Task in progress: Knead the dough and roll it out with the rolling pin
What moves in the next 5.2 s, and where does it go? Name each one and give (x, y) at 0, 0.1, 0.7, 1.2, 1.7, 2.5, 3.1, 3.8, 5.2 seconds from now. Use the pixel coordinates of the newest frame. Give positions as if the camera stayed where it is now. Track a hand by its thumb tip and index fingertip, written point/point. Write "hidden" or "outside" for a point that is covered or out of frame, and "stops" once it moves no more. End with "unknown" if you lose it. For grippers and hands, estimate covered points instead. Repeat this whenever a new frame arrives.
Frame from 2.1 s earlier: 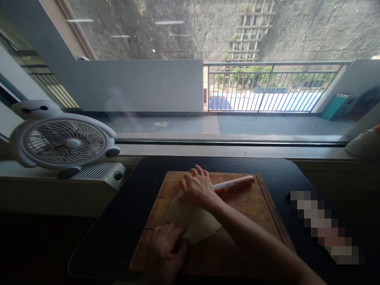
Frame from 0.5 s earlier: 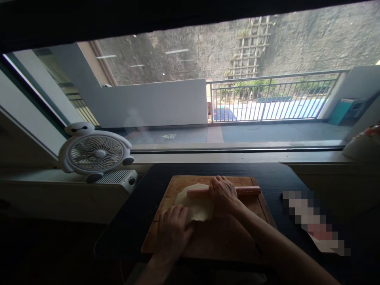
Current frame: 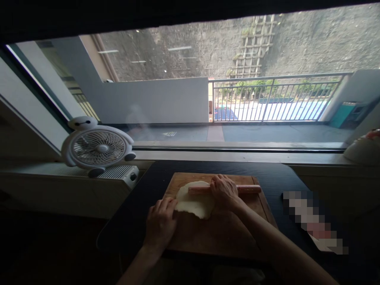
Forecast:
wooden rolling pin: (224, 190) (225, 190) (225, 184) (226, 188) (227, 199) (226, 183) (210, 195) (209, 186) (216, 196)
flat sheet of pale dough: (195, 199) (195, 198) (197, 202) (198, 206) (197, 212) (195, 203) (203, 206) stops
left hand: (176, 211)/(180, 203) (178, 205)/(178, 196) (184, 197)/(186, 196) (184, 192)/(186, 196) (186, 196)/(186, 203) (185, 199)/(185, 202) (205, 194)/(199, 185) (210, 177)/(207, 173) (206, 189)/(201, 180)
right hand: (214, 182)/(214, 184) (214, 181)/(214, 183) (198, 177)/(200, 176) (198, 179)/(200, 180) (199, 184)/(199, 179) (208, 172)/(212, 177) (237, 183)/(235, 186) (259, 192)/(253, 184) (251, 204)/(244, 195)

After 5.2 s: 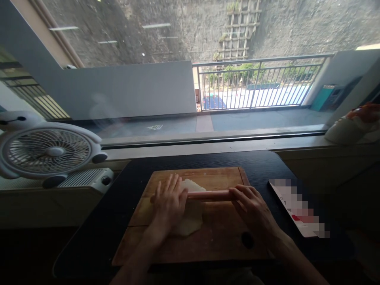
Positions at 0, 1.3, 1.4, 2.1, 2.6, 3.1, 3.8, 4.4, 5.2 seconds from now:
wooden rolling pin: (198, 196) (199, 198) (200, 197) (206, 188) (201, 200) (180, 198) (129, 223) (132, 231) (136, 219)
left hand: (186, 189)/(182, 178) (200, 193)/(200, 179) (202, 189)/(200, 176) (209, 174)/(205, 165) (194, 195)/(190, 180) (180, 187)/(179, 194) (175, 188)/(173, 180) (181, 198)/(176, 185) (178, 183)/(181, 178)
right hand: (236, 201)/(229, 191) (234, 219)/(227, 202) (233, 214)/(228, 198) (234, 206)/(229, 194) (234, 215)/(228, 200) (214, 204)/(208, 196) (213, 204)/(206, 200) (213, 207)/(206, 205) (189, 240)/(187, 241)

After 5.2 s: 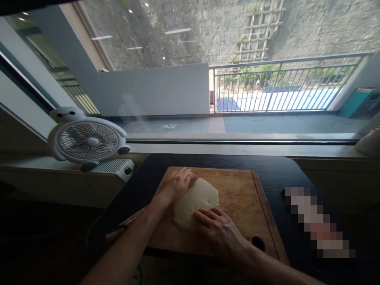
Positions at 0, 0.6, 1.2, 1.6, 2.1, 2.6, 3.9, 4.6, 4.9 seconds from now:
wooden rolling pin: (153, 207) (155, 202) (154, 200) (153, 205) (154, 210) (156, 207) (175, 182) (166, 196) (171, 194)
left hand: (191, 179)/(194, 175) (192, 177)/(193, 172) (176, 182)/(177, 175) (179, 193)/(177, 181) (180, 199)/(179, 185) (179, 204)/(179, 188) (200, 176)/(201, 175) (184, 225)/(189, 203) (184, 230)/(192, 206)
right hand: (199, 234)/(198, 234) (201, 237)/(194, 229) (190, 188)/(188, 178) (198, 209)/(189, 195) (200, 216)/(190, 202) (202, 210)/(192, 196) (240, 186)/(233, 180) (145, 186)/(145, 177) (146, 191)/(139, 183)

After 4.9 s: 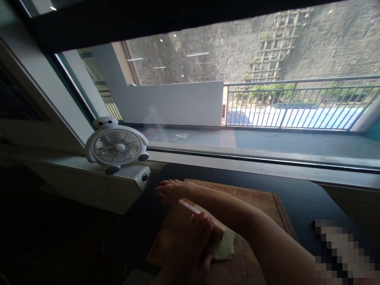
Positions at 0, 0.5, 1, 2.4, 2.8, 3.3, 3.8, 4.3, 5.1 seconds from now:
wooden rolling pin: (190, 208) (212, 202) (224, 208) (234, 210) (232, 203) (233, 206) (233, 212) (238, 216) (230, 215)
left hand: (203, 252)/(213, 226) (206, 221)/(210, 204) (212, 222)/(218, 206) (225, 212)/(220, 199) (222, 201)/(217, 191) (222, 205)/(218, 194) (228, 214)/(225, 200) (228, 228)/(229, 211) (228, 234)/(225, 214)
right hand: (165, 202)/(159, 192) (220, 180)/(213, 181) (227, 198)/(222, 199) (236, 205)/(235, 194) (232, 194)/(233, 185) (235, 195)/(235, 188) (238, 199)/(238, 191) (244, 207)/(245, 194) (225, 195)/(226, 186)

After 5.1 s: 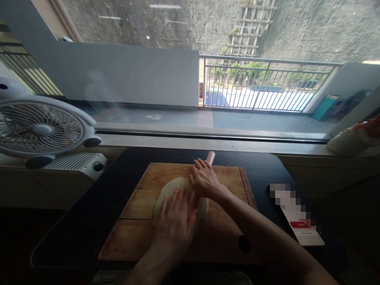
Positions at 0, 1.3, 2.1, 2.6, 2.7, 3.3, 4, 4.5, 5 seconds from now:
wooden rolling pin: (197, 194) (203, 191) (212, 186) (214, 184) (212, 177) (216, 180) (222, 183) (220, 186) (222, 189)
left hand: (193, 213)/(192, 194) (202, 217)/(193, 197) (198, 181)/(195, 170) (199, 177)/(196, 169) (197, 169)/(193, 163) (197, 170)/(195, 163) (189, 179)/(187, 176) (188, 183)/(186, 180) (179, 179)/(178, 181)
right hand: (193, 175)/(194, 167) (200, 177)/(197, 173) (213, 178)/(212, 170) (213, 176)/(213, 171) (209, 168)/(210, 166) (208, 173)/(209, 167) (206, 166)/(202, 158) (194, 175)/(195, 162) (192, 180)/(194, 169)

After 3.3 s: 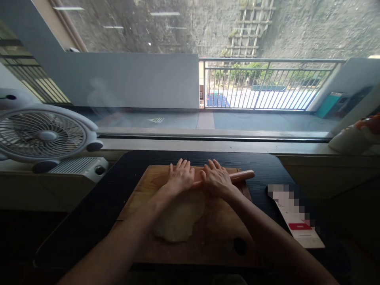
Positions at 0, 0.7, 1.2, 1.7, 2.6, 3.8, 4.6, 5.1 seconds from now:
wooden rolling pin: (213, 182) (218, 185) (216, 188) (218, 191) (210, 189) (208, 180) (221, 194) (220, 195)
flat sheet of pale dough: (179, 213) (177, 212) (176, 213) (177, 203) (172, 205) (173, 204) (170, 207) (170, 207)
left hand: (194, 172)/(192, 165) (185, 181)/(184, 178) (184, 186)/(183, 182) (175, 182)/(174, 184) (157, 184)/(157, 175) stops
right hand: (203, 175)/(206, 169) (201, 168)/(198, 160) (189, 177)/(191, 165) (188, 182)/(190, 171) (174, 184)/(177, 174) (180, 165)/(184, 171) (187, 178)/(185, 172) (184, 182)/(181, 174)

